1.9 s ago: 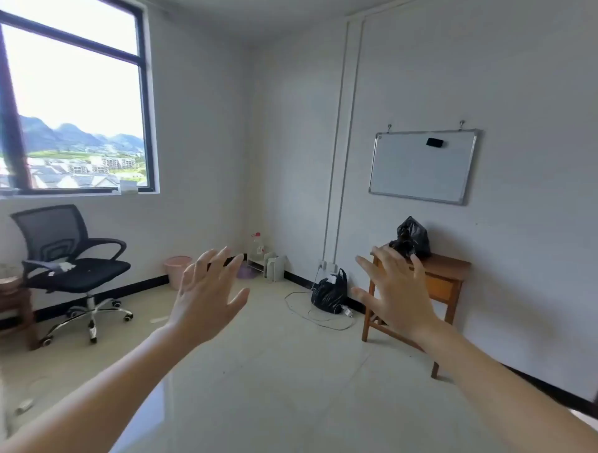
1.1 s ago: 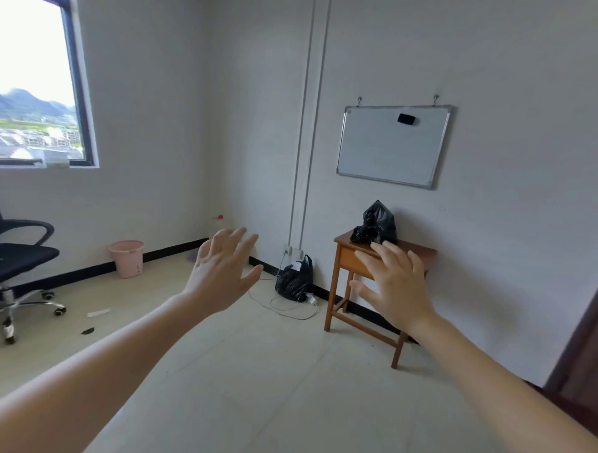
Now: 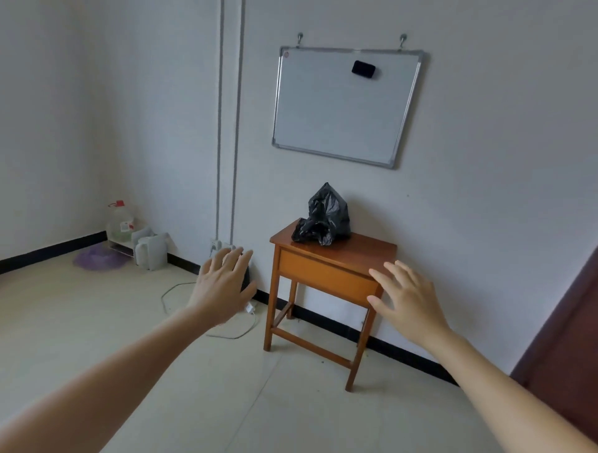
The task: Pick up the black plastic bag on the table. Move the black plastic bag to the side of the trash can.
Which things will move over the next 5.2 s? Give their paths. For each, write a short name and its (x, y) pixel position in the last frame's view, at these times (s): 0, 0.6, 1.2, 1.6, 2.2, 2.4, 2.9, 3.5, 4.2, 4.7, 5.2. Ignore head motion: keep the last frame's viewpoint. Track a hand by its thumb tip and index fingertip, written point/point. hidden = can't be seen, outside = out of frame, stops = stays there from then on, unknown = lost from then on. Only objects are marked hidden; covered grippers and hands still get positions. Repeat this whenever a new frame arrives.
black plastic bag: (324, 217) (324, 217) (324, 217) (324, 217) (324, 217) (324, 219) (336, 232) (325, 239) (239, 260) (162, 268) (51, 270)
left hand: (259, 278)/(251, 246) (298, 230)/(289, 220) (329, 206)/(321, 200) (335, 207)/(326, 200) (333, 210)/(312, 202) (329, 214)/(306, 207) (344, 229)/(326, 217) (317, 229)/(314, 227) (208, 253)/(207, 251) (119, 258)/(123, 252) outside
right hand: (368, 297)/(373, 281) (357, 240)/(357, 237) (369, 220)/(370, 220) (365, 209)/(364, 209) (331, 192)/(328, 192) (314, 192)/(310, 189) (348, 216)/(337, 210) (335, 217)/(333, 216) (227, 226)/(234, 221) (148, 232)/(148, 233) (42, 228)/(43, 229)

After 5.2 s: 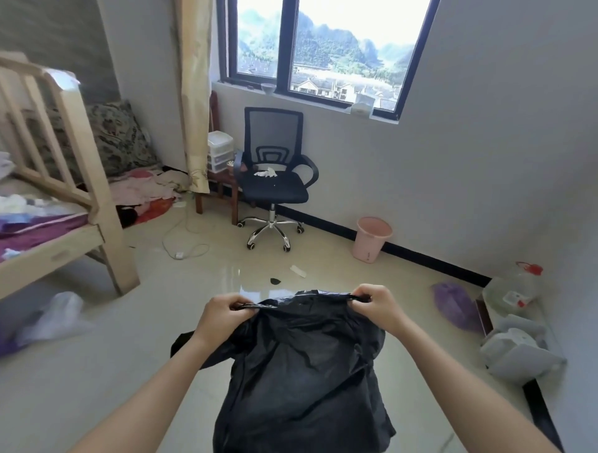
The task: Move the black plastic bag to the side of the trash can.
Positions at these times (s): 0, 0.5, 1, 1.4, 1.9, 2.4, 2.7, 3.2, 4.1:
black plastic bag: (301, 372) (321, 259) (374, 224) (366, 202) (370, 183) (383, 192) (383, 195) (372, 226) (363, 261)
left hand: (256, 312)/(257, 311) (301, 233)/(302, 228) (352, 203)/(352, 202) (349, 186)/(350, 185) (358, 176)/(359, 174) (367, 189)/(367, 190) (366, 192)/(367, 193) (357, 225)/(359, 223) (350, 256)/(353, 254)
right hand: (351, 305)/(351, 307) (366, 243)/(365, 242) (404, 208)/(403, 206) (393, 191)/(392, 191) (396, 183)/(396, 185) (400, 199)/(400, 196) (398, 202)/(398, 198) (386, 232)/(386, 232) (372, 258)/(372, 262)

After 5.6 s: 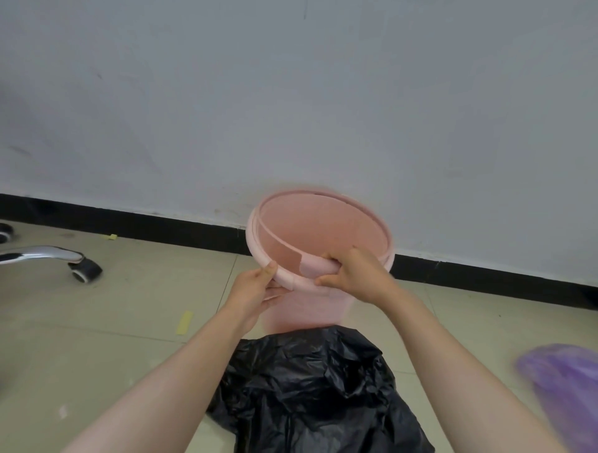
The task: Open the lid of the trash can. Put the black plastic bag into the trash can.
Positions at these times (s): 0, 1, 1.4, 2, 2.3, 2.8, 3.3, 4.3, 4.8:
black plastic bag: (313, 392) (313, 392) (313, 392) (313, 392) (313, 392) (330, 433) (456, 393) (358, 286) (351, 312)
pink trash can ring lid: (323, 232) (344, 137) (341, 134) stops
left hand: (276, 262)/(286, 270) (285, 276)/(282, 237) (294, 276)/(285, 239) (339, 357)/(341, 337) (307, 406)/(310, 378) (318, 391)/(331, 342) (433, 330)/(444, 324) (318, 229)/(310, 177) (321, 278)/(313, 270)
right hand: (312, 278)/(317, 274) (371, 95)/(389, 61) (367, 171)/(368, 135) (402, 310)/(395, 303) (374, 375)/(378, 346) (390, 384)/(368, 359) (542, 274)/(530, 264) (423, 236)/(442, 213) (350, 271)/(339, 268)

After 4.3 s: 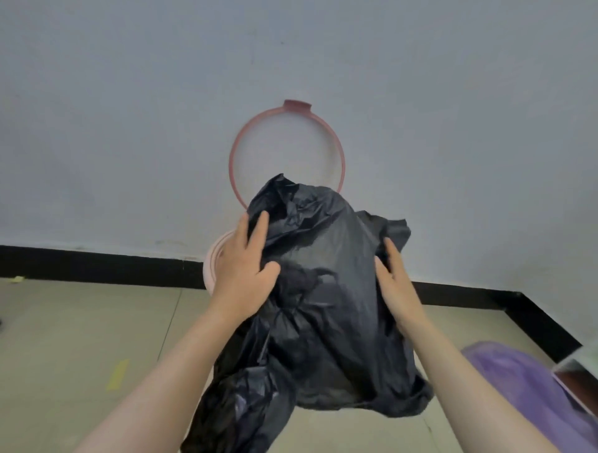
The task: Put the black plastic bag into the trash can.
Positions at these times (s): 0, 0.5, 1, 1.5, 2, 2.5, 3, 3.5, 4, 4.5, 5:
black plastic bag: (318, 304) (308, 330) (295, 314) (307, 332) (321, 327) (288, 312) (294, 316) (296, 285) (282, 315) (294, 302) (277, 278)
left hand: (275, 253)/(265, 203) (278, 302)/(268, 296) (274, 270)/(253, 247) (273, 289)/(257, 293) (326, 345)/(324, 296) (267, 276)/(258, 242) (252, 352)/(276, 284) (277, 248)/(269, 202) (291, 325)/(275, 307) (292, 340)/(294, 253) (237, 233)/(243, 197)
right hand: (368, 254)/(381, 233) (305, 293)/(294, 291) (303, 271)/(303, 257) (286, 293)/(290, 300) (348, 332)/(338, 280) (301, 293)/(298, 278) (339, 355)/(315, 287) (351, 262)/(341, 253) (322, 356)/(300, 308) (335, 266)/(326, 268) (326, 294)/(316, 279)

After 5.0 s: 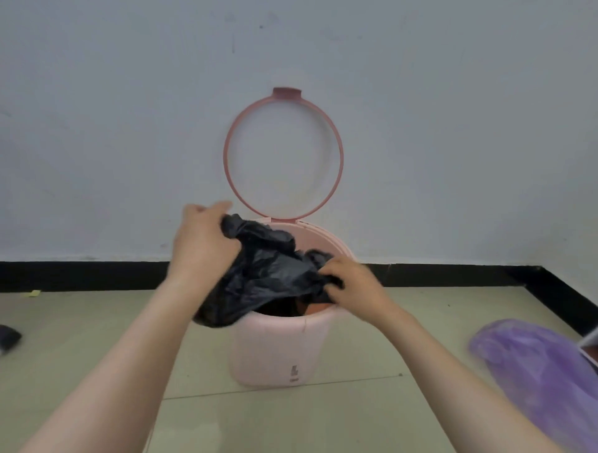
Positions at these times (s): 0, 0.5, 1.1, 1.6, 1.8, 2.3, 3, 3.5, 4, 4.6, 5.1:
black plastic bag: (266, 273) (247, 266) (251, 270) (245, 257) (245, 259) (230, 272) (251, 286) (267, 276) (261, 276) (287, 292) (288, 289)
left hand: (228, 230)/(231, 193) (276, 300)/(271, 266) (261, 293)/(233, 311) (233, 222)/(222, 259) (222, 231)/(219, 265) (296, 329)/(294, 291) (279, 324)/(279, 321) (276, 340)/(280, 324) (291, 329)/(314, 319) (315, 326)/(322, 298) (262, 274)/(240, 246)
right hand: (328, 285)/(317, 270) (322, 292)/(305, 281) (310, 285)/(311, 292) (263, 310)/(261, 277) (292, 284)/(287, 279) (304, 295)/(297, 287) (334, 330)/(342, 322) (339, 269)/(353, 249) (334, 276)/(308, 270) (376, 317)/(371, 309) (338, 261)/(344, 229)

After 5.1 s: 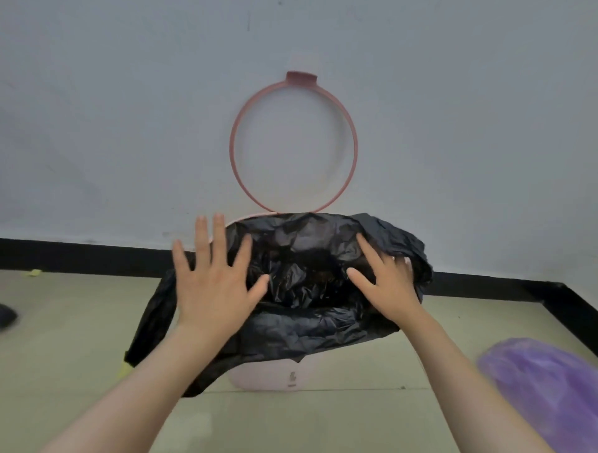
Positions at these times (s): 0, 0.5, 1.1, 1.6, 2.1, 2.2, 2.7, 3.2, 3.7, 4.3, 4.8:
black plastic bag: (292, 291) (281, 301) (281, 312) (278, 306) (272, 348) (270, 348) (264, 340) (274, 340) (264, 319) (269, 299) (273, 308)
left hand: (264, 274)/(242, 241) (232, 257)/(201, 256) (251, 273)/(221, 252) (236, 275)/(217, 228) (215, 269)/(199, 265) (211, 258)/(194, 273) (188, 244)/(183, 253) (254, 300)/(206, 256) (249, 262)/(213, 238) (235, 285)/(208, 259) (239, 416)/(231, 398)
right hand: (347, 265)/(357, 230) (333, 280)/(344, 247) (327, 287)/(323, 250) (314, 267)/(332, 247) (318, 285)/(324, 264) (322, 257)/(326, 259) (328, 252)/(325, 257) (303, 282)/(309, 247) (287, 271)/(293, 237) (330, 265)/(337, 257) (363, 359)/(353, 349)

